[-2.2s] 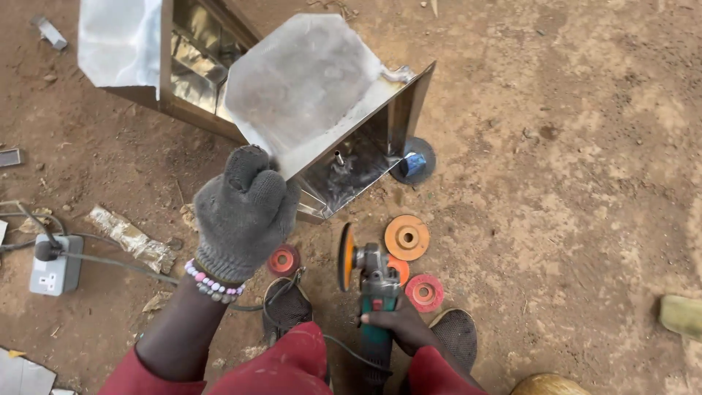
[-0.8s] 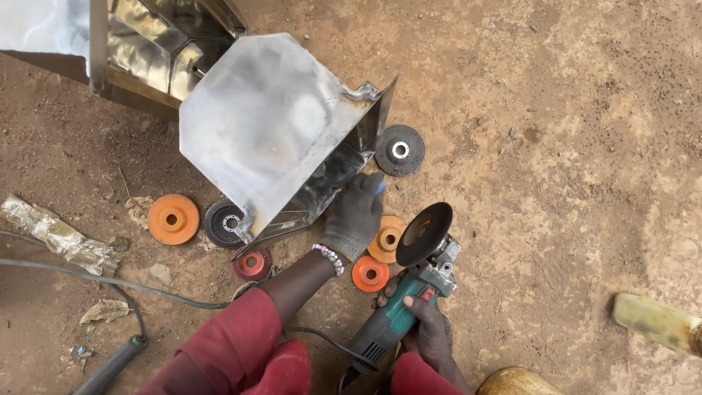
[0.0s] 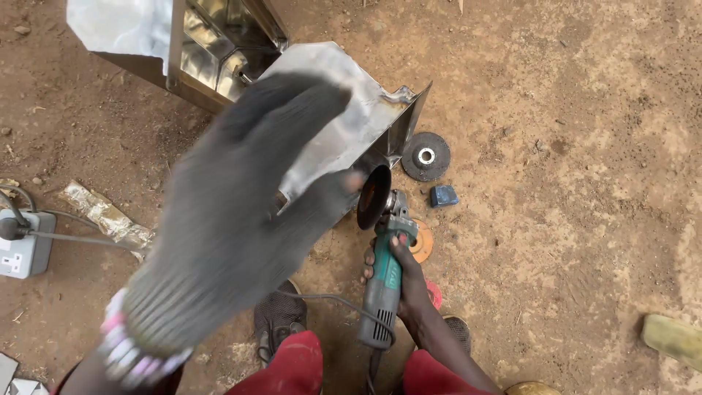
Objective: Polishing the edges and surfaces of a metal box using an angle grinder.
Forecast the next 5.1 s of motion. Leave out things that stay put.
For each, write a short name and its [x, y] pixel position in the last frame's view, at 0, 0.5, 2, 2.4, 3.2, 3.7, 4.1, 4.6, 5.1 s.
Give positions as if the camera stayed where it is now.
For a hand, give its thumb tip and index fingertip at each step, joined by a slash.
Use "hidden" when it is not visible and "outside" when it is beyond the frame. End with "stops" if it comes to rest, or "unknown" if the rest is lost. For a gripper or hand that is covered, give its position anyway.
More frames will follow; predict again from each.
teal angle grinder with black pad: [385, 263] [370, 230] [375, 231] [373, 230] [372, 228] [373, 241] [380, 226] [385, 211] [382, 210]
left hand: [360, 172]/[343, 95] [375, 148]/[385, 100] [378, 148]/[386, 98] [377, 145]/[384, 97] [378, 149]/[384, 95] [382, 147]/[386, 99] [375, 150]/[385, 102] [375, 150]/[388, 99] [381, 147]/[391, 99]
right hand: [392, 240]/[375, 242] [376, 200]/[360, 204] [378, 206]/[357, 212] [376, 201]/[360, 212] [373, 200]/[361, 207] [373, 214]/[361, 217] [375, 197]/[369, 200] [375, 184]/[367, 192] [366, 185]/[367, 185]

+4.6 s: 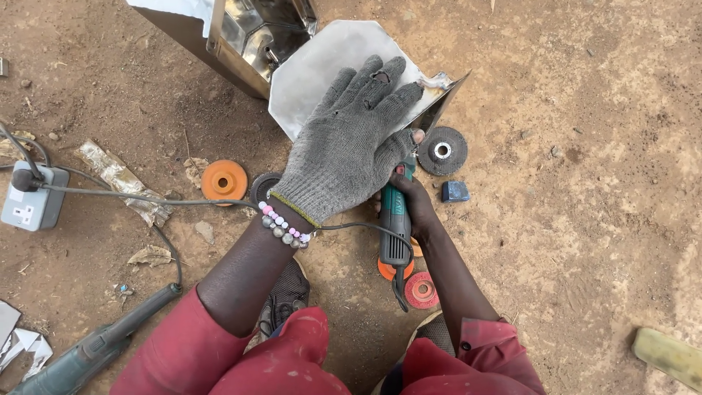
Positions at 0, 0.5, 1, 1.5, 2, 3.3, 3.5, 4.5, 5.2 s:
teal angle grinder with black pad: [396, 203] [394, 202] [395, 220] [386, 223] [382, 234] [398, 203] [393, 205] [403, 246] [419, 280]
left hand: [400, 140]/[420, 91] [407, 138]/[422, 92] [406, 135]/[421, 92] [410, 135]/[420, 91] [410, 133]/[419, 90] [409, 130]/[421, 85] [410, 130]/[423, 83] [412, 136]/[415, 88] [420, 318]/[414, 291]
right hand: [390, 176]/[380, 183] [381, 176]/[381, 176] [385, 195]/[392, 195] [389, 194]/[379, 201] [383, 206]/[373, 213] [385, 174]/[384, 173] [380, 176]/[383, 168] [403, 234]/[398, 227] [403, 317]/[404, 283]

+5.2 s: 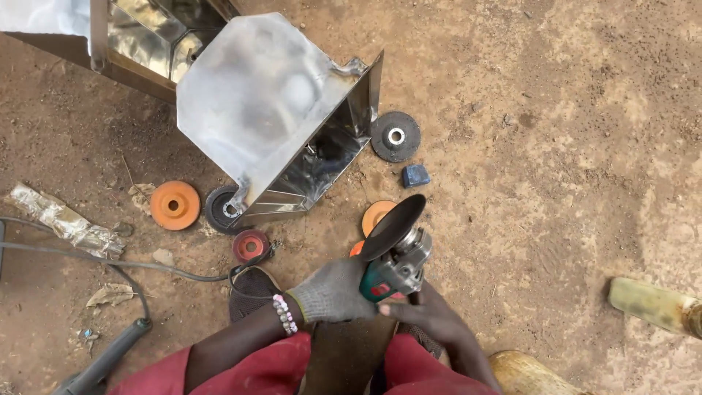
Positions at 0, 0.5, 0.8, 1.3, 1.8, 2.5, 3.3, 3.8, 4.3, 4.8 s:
teal angle grinder with black pad: [391, 269] [361, 282] [361, 277] [358, 284] [358, 283] [354, 277] [354, 251] [359, 236] [362, 227] [369, 210]
small blue polishing compound block: [415, 176] [416, 174] [418, 181] hidden hidden [361, 153] [411, 138] stops
left hand: [394, 308]/[387, 280] [343, 319]/[356, 295] [341, 318]/[352, 294] [341, 319]/[346, 303] [339, 319]/[341, 304] [337, 314]/[341, 295] [354, 292]/[353, 268] [365, 272]/[353, 243] [364, 286]/[355, 264] [307, 148]/[280, 78]
right hand: [379, 309]/[379, 273] [422, 188]/[415, 155] [420, 193]/[427, 175] [330, 159]/[336, 150] [343, 166]/[342, 161] [356, 165]/[367, 148] [376, 246]/[377, 219] [345, 248]/[344, 235] [352, 217]/[351, 216] [356, 174]/[351, 190]

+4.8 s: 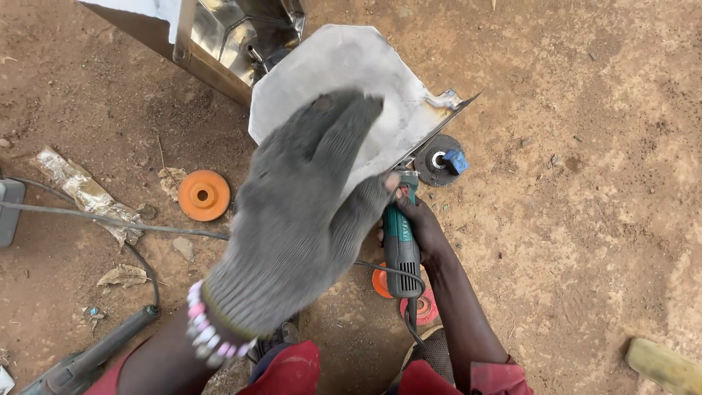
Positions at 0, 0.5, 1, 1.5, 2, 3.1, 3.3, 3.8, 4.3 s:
teal angle grinder with black pad: [400, 230] [395, 218] [382, 242] [368, 264] [372, 250] [373, 245] [373, 245] [374, 236] [381, 226]
left hand: [392, 180]/[374, 100] [398, 158]/[389, 107] [397, 166]/[383, 113] [399, 170]/[384, 117] [396, 170]/[386, 120] [394, 171]/[388, 121] [398, 168]/[387, 117] [395, 164]/[391, 117] [398, 155]/[393, 112]
right hand: [394, 193]/[384, 207] [380, 187]/[381, 195] [397, 209]/[369, 224] [385, 226]/[359, 229] [395, 217]/[368, 226] [394, 212]/[367, 216] [395, 211]/[363, 213] [389, 204]/[363, 205] [392, 192]/[367, 205]

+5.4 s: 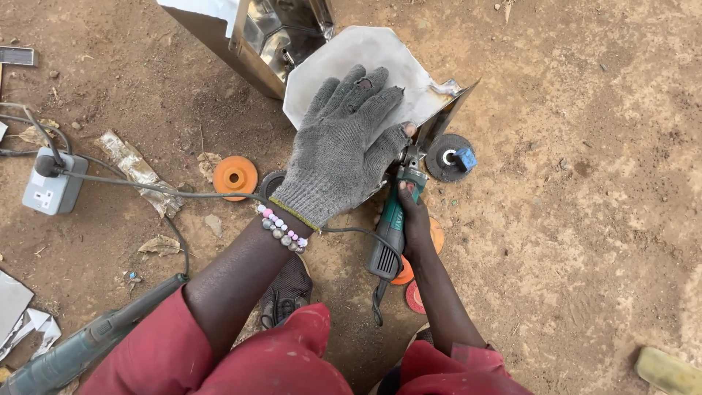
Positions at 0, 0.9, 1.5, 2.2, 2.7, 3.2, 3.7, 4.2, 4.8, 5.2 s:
teal angle grinder with black pad: [394, 214] [392, 226] [392, 205] [385, 239] [391, 238] [397, 248] [403, 260] [399, 238] [396, 247] [394, 244]
left hand: [401, 135]/[400, 95] [407, 134]/[401, 97] [408, 133]/[403, 94] [404, 135]/[401, 97] [409, 132]/[403, 93] stops
right hand: [399, 186]/[390, 194] [401, 198]/[384, 206] [389, 175]/[386, 181] [396, 208]/[373, 216] [409, 209]/[387, 214] [411, 216]/[390, 224] [394, 250]/[398, 241] [372, 246]/[400, 241] [384, 211]/[385, 226] [391, 209]/[382, 215]

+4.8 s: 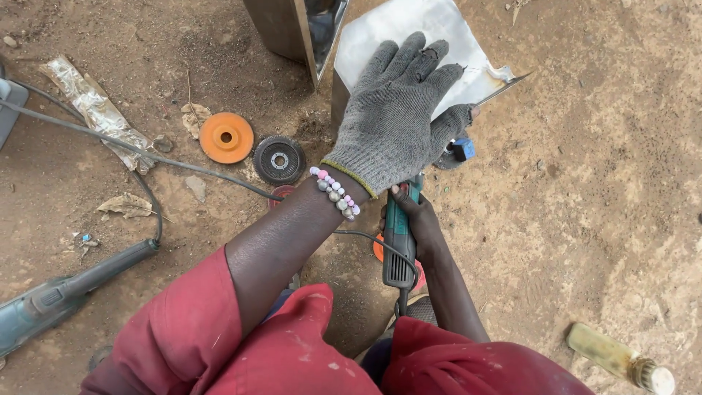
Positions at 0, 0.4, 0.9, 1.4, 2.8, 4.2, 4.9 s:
teal angle grinder with black pad: [399, 225] [394, 222] [390, 212] [400, 224] [388, 206] [402, 190] [403, 189]
right hand: [392, 190]/[389, 204] [396, 188]/[384, 193] [378, 180]/[386, 173] [385, 192]/[394, 195] [409, 172]/[387, 173] [412, 162]/[392, 169] [413, 159]/[394, 158]

